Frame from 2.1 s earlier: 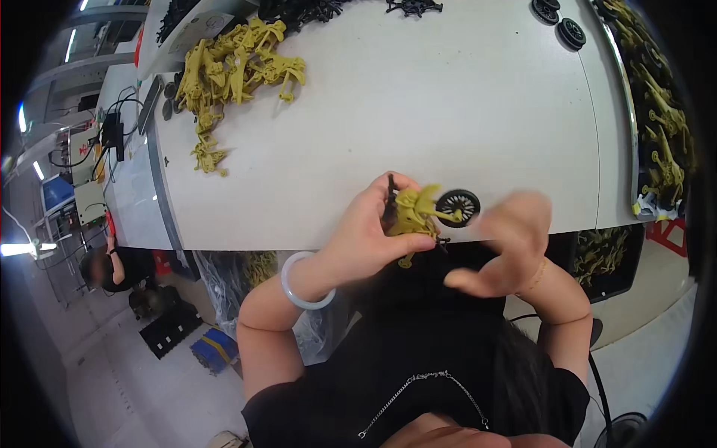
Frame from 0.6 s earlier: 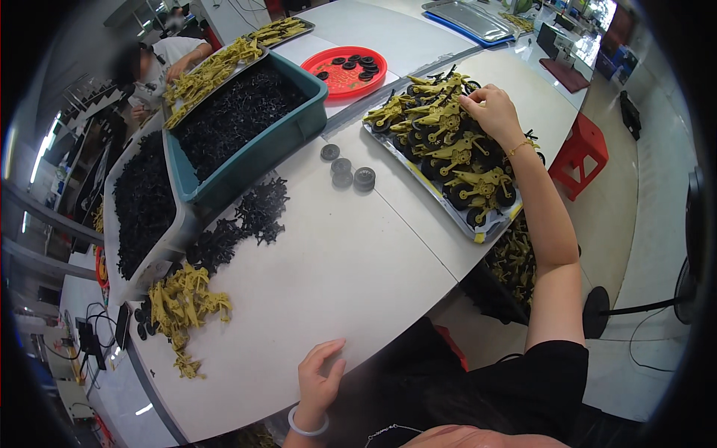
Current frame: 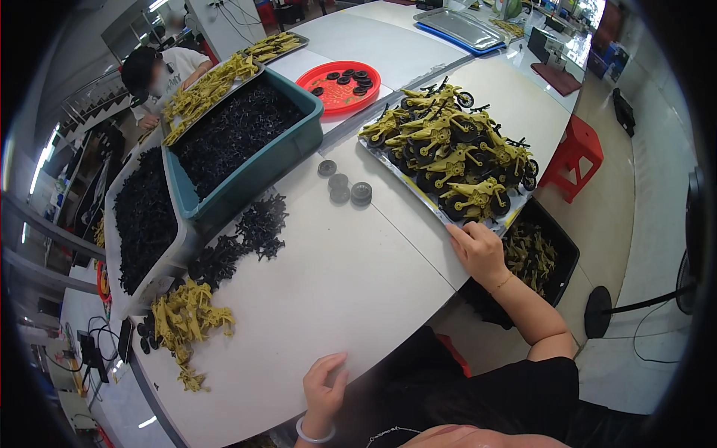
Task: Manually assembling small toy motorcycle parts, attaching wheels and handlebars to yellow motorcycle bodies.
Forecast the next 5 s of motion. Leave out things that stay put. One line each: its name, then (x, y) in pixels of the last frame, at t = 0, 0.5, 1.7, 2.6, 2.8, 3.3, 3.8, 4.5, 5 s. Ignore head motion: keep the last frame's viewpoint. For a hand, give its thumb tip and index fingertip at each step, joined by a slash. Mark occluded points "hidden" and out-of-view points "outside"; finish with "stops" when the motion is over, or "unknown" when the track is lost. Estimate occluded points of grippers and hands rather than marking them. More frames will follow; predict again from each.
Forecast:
metal tray heaped with toy motorcycles: (450, 155) (463, 109) (397, 46) stops
empty metal tray: (459, 27) (459, 27) (459, 27) (459, 27) (463, 38) (460, 33) (492, 43) (509, 109) (463, 190)
blue-rimmed tray: (458, 35) (458, 35) (458, 35) (458, 35) (463, 44) (466, 46) (499, 70) stops
left hand: (345, 372)/(343, 358) (350, 370)/(348, 359) (402, 333)/(412, 312) (396, 341)/(412, 321) (395, 342)/(406, 324) (400, 332)/(411, 315) (415, 310)/(427, 283) (423, 299)/(431, 270) outside
right hand: (456, 241)/(453, 230) (474, 170)/(471, 164) (448, 56)/(446, 55) (491, 53)/(481, 47) (500, 54)/(500, 62) (475, 64)/(482, 67) (487, 81)/(492, 85) (534, 171)/(537, 172) (512, 217)/(507, 209)

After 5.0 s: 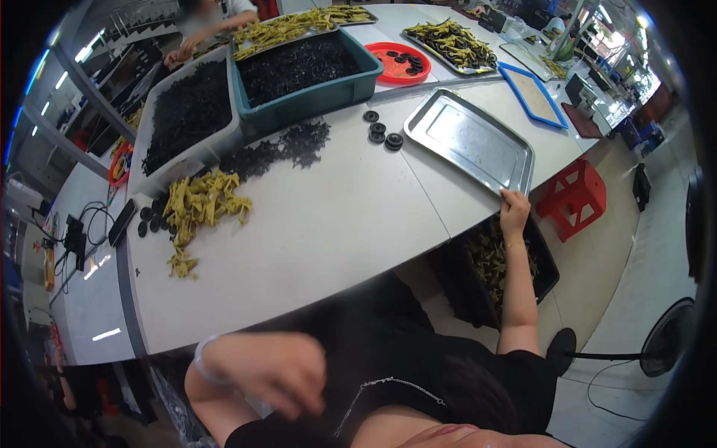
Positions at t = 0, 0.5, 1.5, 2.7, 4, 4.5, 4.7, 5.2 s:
empty metal tray: (470, 141) (455, 150) (428, 131) (425, 141) stops
yellow motorcycle body: hidden hidden hidden (282, 210) (335, 183) (336, 173) stops
yellow body half shell: hidden hidden hidden (276, 215) (147, 312) stops
left hand: (301, 417)/(323, 414) outside (286, 301)/(283, 286) (285, 237)/(284, 218) (132, 310)/(131, 311) (216, 230)/(212, 213) (213, 220)/(210, 201) (286, 238)/(281, 227)
right hand: (504, 200)/(501, 192) (446, 180)/(450, 176) (443, 176)/(443, 164) (309, 224)/(301, 212) (366, 182)/(372, 177) (369, 177)/(372, 170) (367, 170)/(369, 159) (320, 234)/(321, 223)

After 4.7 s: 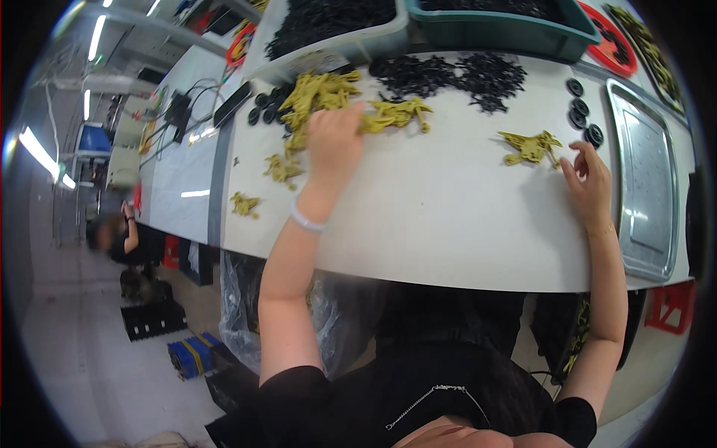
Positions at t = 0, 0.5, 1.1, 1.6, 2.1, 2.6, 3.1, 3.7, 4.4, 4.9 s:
yellow motorcycle body: hidden (456, 183) (466, 162) (469, 148) stops
yellow motorcycle body: hidden (355, 123) (350, 120) (408, 203) (451, 196) (458, 203) (462, 185) stops
yellow motorcycle body: (399, 113) (399, 113) (399, 113) (399, 113) (399, 113) (399, 113) (399, 113) (405, 112) (531, 224) (559, 220)
yellow body half shell: hidden hidden hidden hidden (449, 191) (418, 171) (252, 190) (264, 181) stops
yellow body half shell: hidden hidden hidden hidden hidden hidden hidden hidden (531, 217) (567, 211)
left hand: (356, 130)/(361, 107) (442, 191)/(441, 175) (360, 159)/(354, 129) (418, 230)/(421, 179) (449, 227)/(462, 216) (431, 197)/(440, 186) (237, 184)/(221, 183) (382, 138)/(392, 126) (523, 247)/(526, 243) (557, 234)/(568, 228)
right hand: (563, 162)/(571, 150) (485, 211)/(492, 200) (492, 186)/(496, 179) (487, 201)/(488, 187) (479, 228)/(487, 222) (482, 225)/(495, 231) (491, 213)/(502, 216) (496, 202)/(509, 204) (537, 255)/(553, 249) (557, 249)/(567, 255)

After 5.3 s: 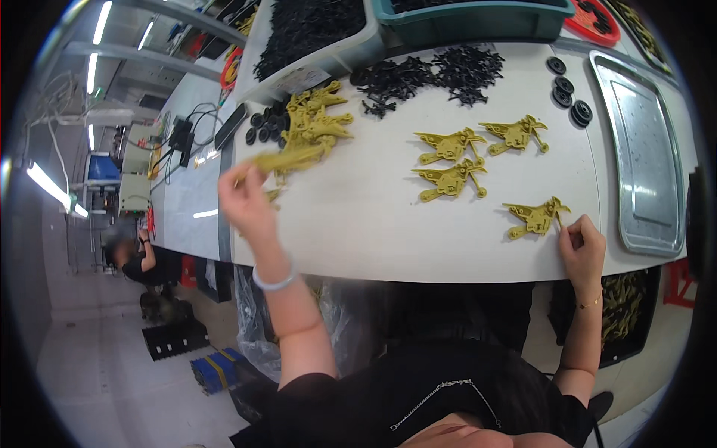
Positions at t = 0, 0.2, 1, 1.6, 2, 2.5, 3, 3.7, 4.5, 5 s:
yellow motorcycle body: (450, 179) (450, 179) (451, 193) (440, 204) stops
yellow motorcycle body: (536, 218) (535, 201) (527, 186) stops
yellow body half shell: (280, 161) (257, 206) (283, 220) stops
black spoked wheel: (581, 113) (581, 113) (581, 113) (581, 111) (575, 114) (479, 161) (476, 164) (474, 164) (472, 156) (472, 156)
black spoked wheel: hidden hidden hidden (261, 136) (259, 137) (411, 153) (419, 163) (418, 160) (421, 153) (416, 158)
black spoked wheel: hidden hidden hidden hidden hidden (573, 114) (573, 114) (573, 114) (577, 112) (576, 135)
left hand: (254, 173)/(247, 172) (246, 216)/(242, 218) (443, 264)/(457, 221) (261, 143)/(258, 132) (262, 143)/(252, 138) (406, 166)/(407, 138) (419, 180)/(421, 153) (421, 178)/(416, 152) (411, 160)/(404, 137) (264, 143)/(258, 137)
right hand: (565, 229)/(574, 238) (566, 214)/(575, 222) (558, 206)/(565, 202) (584, 115)/(583, 94) (555, 119)/(558, 92) (483, 179)/(475, 152) (481, 181)/(471, 154) (480, 181)/(468, 155) (577, 113)/(581, 92) (570, 154)/(572, 132)

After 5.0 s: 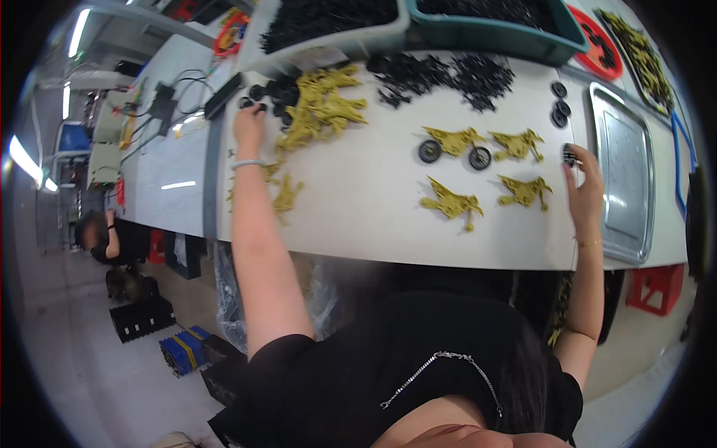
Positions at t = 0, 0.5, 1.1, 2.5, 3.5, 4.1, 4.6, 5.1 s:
black spoked wheel: (570, 156) (469, 226) (470, 225) (467, 219) (476, 219) stops
black spoked wheel: (257, 109) (263, 117) (421, 211) (416, 217) (424, 218) stops
black spoked wheel: (558, 119) (558, 119) (558, 119) (558, 119) (561, 118) (543, 160) stops
black spoked wheel: hidden hidden hidden hidden (236, 110) (489, 158) (501, 157) (502, 151)
left hand: (262, 113)/(256, 106) (279, 126)/(268, 118) (422, 229)/(419, 207) (417, 234)/(416, 217) (246, 107)/(241, 103) (492, 169)/(497, 145) (492, 171)/(499, 152) (491, 164)/(496, 149)
right hand: (563, 171)/(568, 153) (471, 243)/(469, 223) (477, 243)/(468, 224) (474, 237)/(471, 218) (558, 134)/(562, 122) (540, 172)/(541, 151) stops

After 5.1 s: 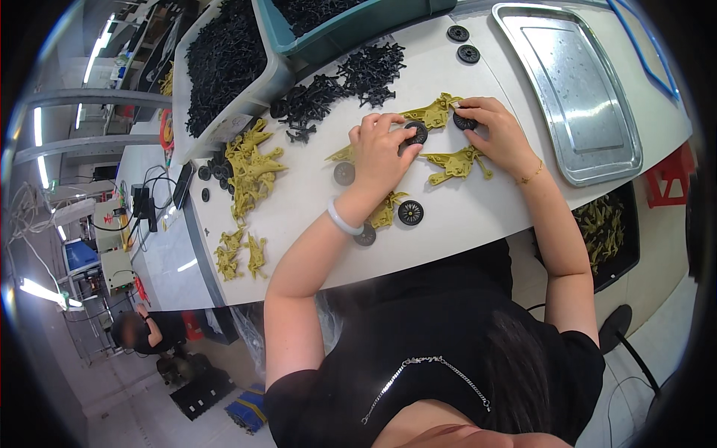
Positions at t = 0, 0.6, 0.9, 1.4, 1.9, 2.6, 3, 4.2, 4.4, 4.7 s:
black spoked wheel: (468, 54) (481, 62) (488, 99) (489, 177) (487, 177) (494, 170) stops
black spoked wheel: (205, 195) (204, 198) (204, 199) (356, 174) (434, 182) (442, 187) stops
left hand: (414, 150)/(411, 133) (211, 161)/(199, 159) (210, 200)/(205, 193) (355, 186)/(356, 160) (432, 201)/(433, 180) (427, 197)/(426, 173) (377, 167)/(376, 156) (377, 166)/(379, 159) stops
right hand: (469, 131)/(460, 113) (486, 70)/(485, 59) (492, 113)/(490, 94) (488, 194)/(488, 176) (486, 192)/(486, 175) (493, 181)/(496, 161) (365, 117)/(364, 114) (379, 128)/(374, 127) (379, 128)/(374, 129) (381, 102)/(379, 101)

